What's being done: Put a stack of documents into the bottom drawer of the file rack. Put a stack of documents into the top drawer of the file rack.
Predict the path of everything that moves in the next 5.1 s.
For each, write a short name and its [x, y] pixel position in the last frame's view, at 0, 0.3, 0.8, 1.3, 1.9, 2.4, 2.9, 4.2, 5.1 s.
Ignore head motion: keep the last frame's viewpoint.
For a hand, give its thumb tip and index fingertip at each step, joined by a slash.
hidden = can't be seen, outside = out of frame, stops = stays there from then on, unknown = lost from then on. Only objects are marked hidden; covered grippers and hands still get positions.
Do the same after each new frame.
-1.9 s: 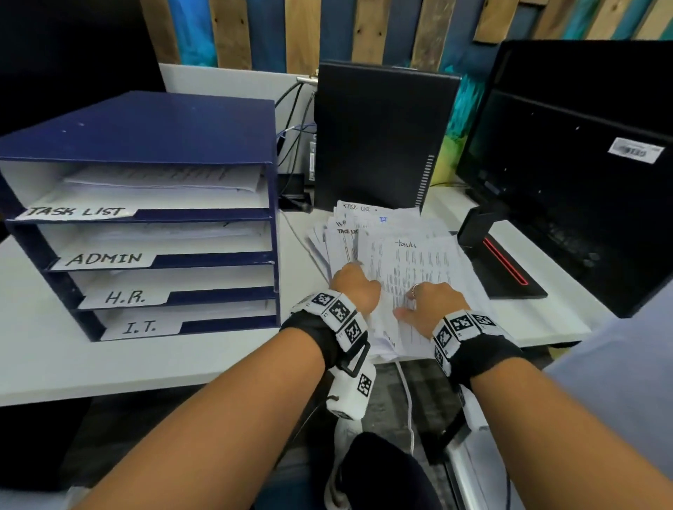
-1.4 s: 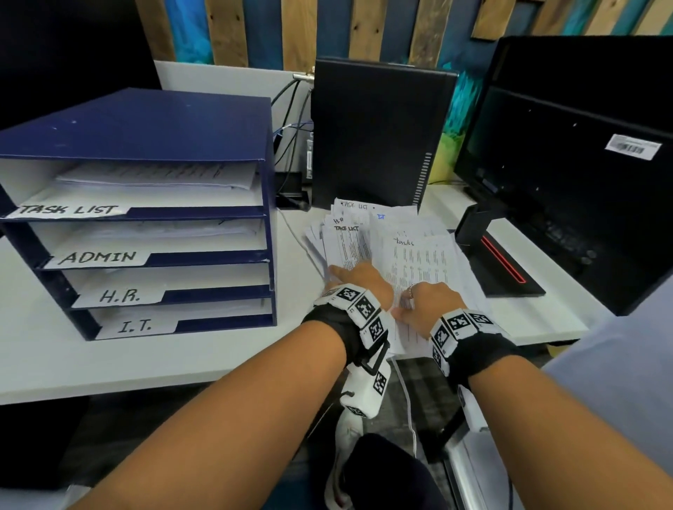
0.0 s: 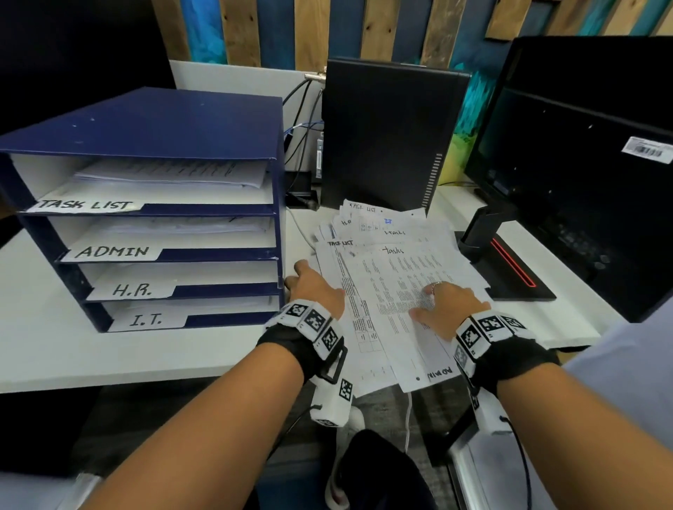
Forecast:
paper stack headed "Tasks": [397, 310] [395, 308] [392, 274] [379, 262] [184, 304] [168, 192] [177, 177] [174, 171] [174, 171]
paper stack headed "TASK LIST": hidden hidden hidden hidden [368, 298] [368, 298] [368, 298] [371, 295] [422, 292]
left hand: [340, 290]/[307, 272] [337, 278]/[332, 277] [350, 260]/[345, 254] [307, 251]/[311, 242] [64, 296]/[81, 306] [42, 239]/[65, 253] [69, 171]/[78, 196] [343, 300]/[334, 290] [373, 283]/[375, 286]
right hand: [411, 310]/[424, 297] [409, 307]/[423, 296] [407, 282]/[437, 263] [442, 239]/[437, 224] [249, 304]/[244, 291] [241, 213]/[244, 228] [230, 194]/[221, 198] [380, 309]/[382, 300] [452, 296]/[469, 290]

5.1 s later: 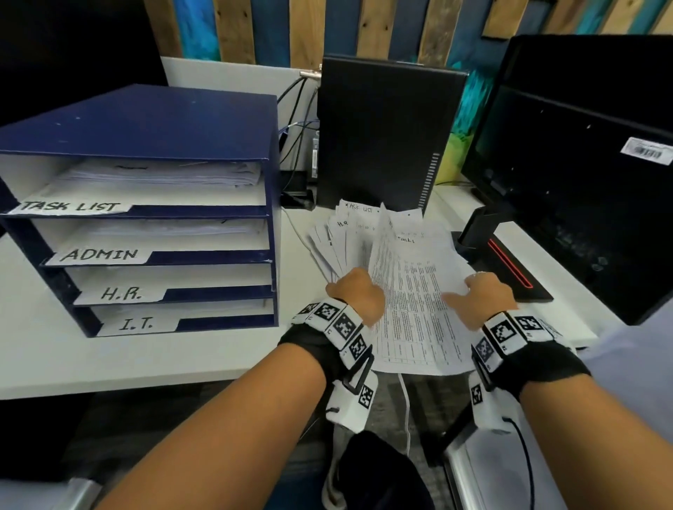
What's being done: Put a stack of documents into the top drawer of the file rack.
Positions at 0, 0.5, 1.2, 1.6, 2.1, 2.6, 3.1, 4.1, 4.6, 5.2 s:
paper stack headed "TASK LIST": [419, 294] [412, 292] [385, 299] [373, 326] [314, 373] [161, 364] [94, 243] [84, 181] [147, 176] [155, 173]
left hand: [369, 285]/[371, 288] [360, 284]/[359, 270] [332, 314]/[341, 305] [325, 330]/[331, 306] [257, 334]/[261, 328] [73, 298]/[91, 310] [5, 266]/[37, 278] outside [78, 219]/[108, 203] [194, 198]/[194, 223]
right hand: [450, 298]/[467, 291] [442, 293]/[460, 307] [436, 296]/[450, 281] [428, 308]/[439, 287] [379, 330]/[382, 308] [265, 328]/[254, 327] [222, 276]/[224, 292] [159, 227]/[139, 191] [223, 200]/[181, 168] [334, 252]/[328, 242]

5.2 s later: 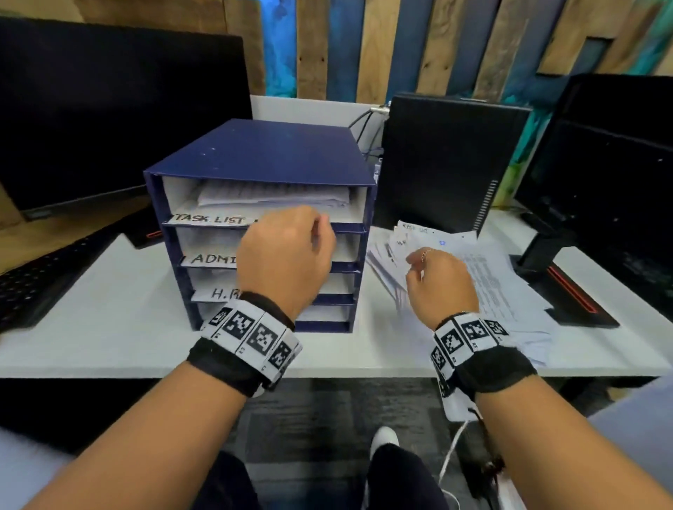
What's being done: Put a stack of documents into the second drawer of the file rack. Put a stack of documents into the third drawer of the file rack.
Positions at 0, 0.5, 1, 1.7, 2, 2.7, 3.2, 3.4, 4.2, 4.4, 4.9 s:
paper stack with blue "IT" heading: [486, 286] [463, 289] [475, 284] [483, 269] [450, 285] [289, 434] [276, 346] [278, 326] [282, 315] hidden hidden
left hand: [323, 216]/[316, 236] [438, 294]/[430, 300] [443, 284]/[429, 271] [440, 271]/[456, 259] [392, 296]/[405, 277] [215, 405]/[216, 427] [210, 336]/[208, 350] [209, 350]/[217, 353] [262, 318]/[260, 323] [278, 320]/[283, 329] [418, 308]/[422, 300]
right hand: [415, 267]/[407, 258] [468, 309]/[474, 304] [462, 317]/[474, 314] [498, 283]/[514, 271] [514, 278]/[539, 259] [350, 396]/[345, 383] [339, 361]/[334, 364] [338, 321]/[337, 324] [291, 340]/[299, 319] [320, 328]/[317, 320] [444, 310]/[447, 318]

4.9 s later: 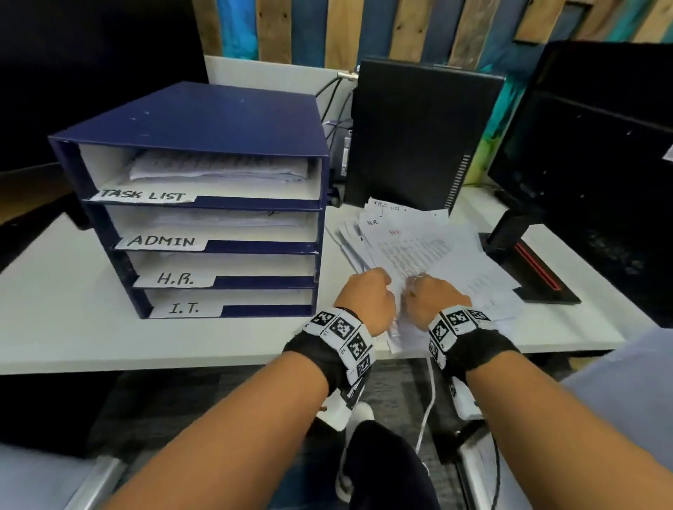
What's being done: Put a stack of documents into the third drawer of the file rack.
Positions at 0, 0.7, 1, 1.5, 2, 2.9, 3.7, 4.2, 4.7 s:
paper stack with red "HR" heading: [426, 265] [442, 271] [441, 269] [447, 263] [444, 259] [424, 296] [437, 230] [440, 243] [340, 362]
left hand: [381, 288]/[386, 280] [398, 252]/[392, 256] [394, 255]/[387, 254] [407, 246]/[409, 254] [402, 247]/[391, 236] [378, 255]/[370, 256] [392, 214]/[378, 201] [371, 218]/[373, 208] [269, 318]/[276, 328]
right hand: [408, 289]/[412, 297] [420, 285]/[424, 288] [415, 287]/[421, 274] [425, 294]/[426, 287] [421, 290]/[426, 286] [439, 297]/[452, 272] [486, 235]/[500, 226] [493, 237]/[491, 227] [383, 349]/[384, 320]

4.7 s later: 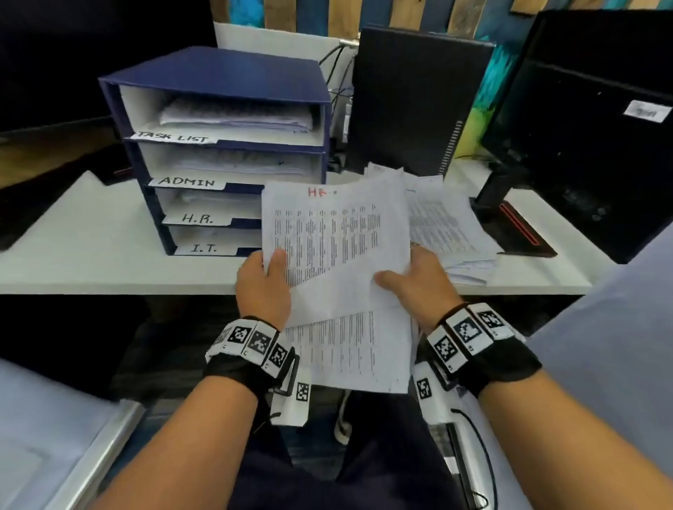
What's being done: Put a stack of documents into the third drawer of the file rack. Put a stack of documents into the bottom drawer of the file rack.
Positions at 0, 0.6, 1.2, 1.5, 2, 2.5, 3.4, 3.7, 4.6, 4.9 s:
paper stack with red "HR" heading: [339, 282] [244, 261] [231, 213] [232, 207] [244, 208] [246, 203] hidden hidden hidden hidden
paper stack headed "Admin": [442, 223] [442, 223] [442, 223] [442, 223] [442, 223] [442, 223] [424, 236] [419, 238] [427, 233] [434, 226]
left hand: [279, 248]/[284, 259] [177, 216]/[182, 243] [175, 209]/[172, 211] [179, 212]/[192, 211] [212, 201]/[219, 202] [338, 221]/[354, 227] [390, 217]/[389, 220] [384, 220]/[377, 223] [387, 227]/[383, 224] [401, 225]/[404, 214]
right hand: [375, 272]/[377, 249] [299, 278]/[292, 273] [297, 241]/[294, 246] [298, 214]/[295, 211] [281, 215]/[284, 209] [365, 217]/[358, 226] [409, 248]/[423, 246] [408, 252]/[422, 241] stops

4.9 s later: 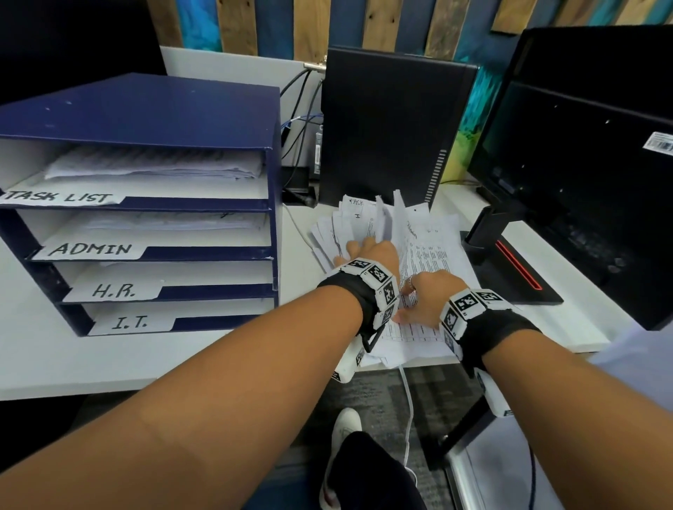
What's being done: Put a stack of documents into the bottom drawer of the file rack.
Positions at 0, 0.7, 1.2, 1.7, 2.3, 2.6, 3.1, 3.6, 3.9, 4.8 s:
paper stack headed "Admin": [421, 268] [408, 270] [421, 329] [391, 323] [345, 364] [221, 385] [146, 309] [131, 239] [139, 225] [148, 229]
left hand: [381, 279]/[384, 262] [350, 251]/[319, 213] [312, 276]/[321, 288] [332, 283]/[330, 275] [249, 308]/[263, 296] [116, 327]/[138, 339] [36, 284]/[58, 295] [14, 247]/[45, 248] [37, 236]/[43, 234] [230, 248]/[255, 258]
right hand: [392, 316]/[405, 295] [433, 273]/[466, 256] [514, 303]/[499, 293] [435, 293]/[437, 288] [407, 285]/[402, 287] [294, 315]/[282, 319] [243, 310]/[231, 302] [242, 259]/[236, 258] [226, 229]/[234, 219] [285, 251]/[269, 261]

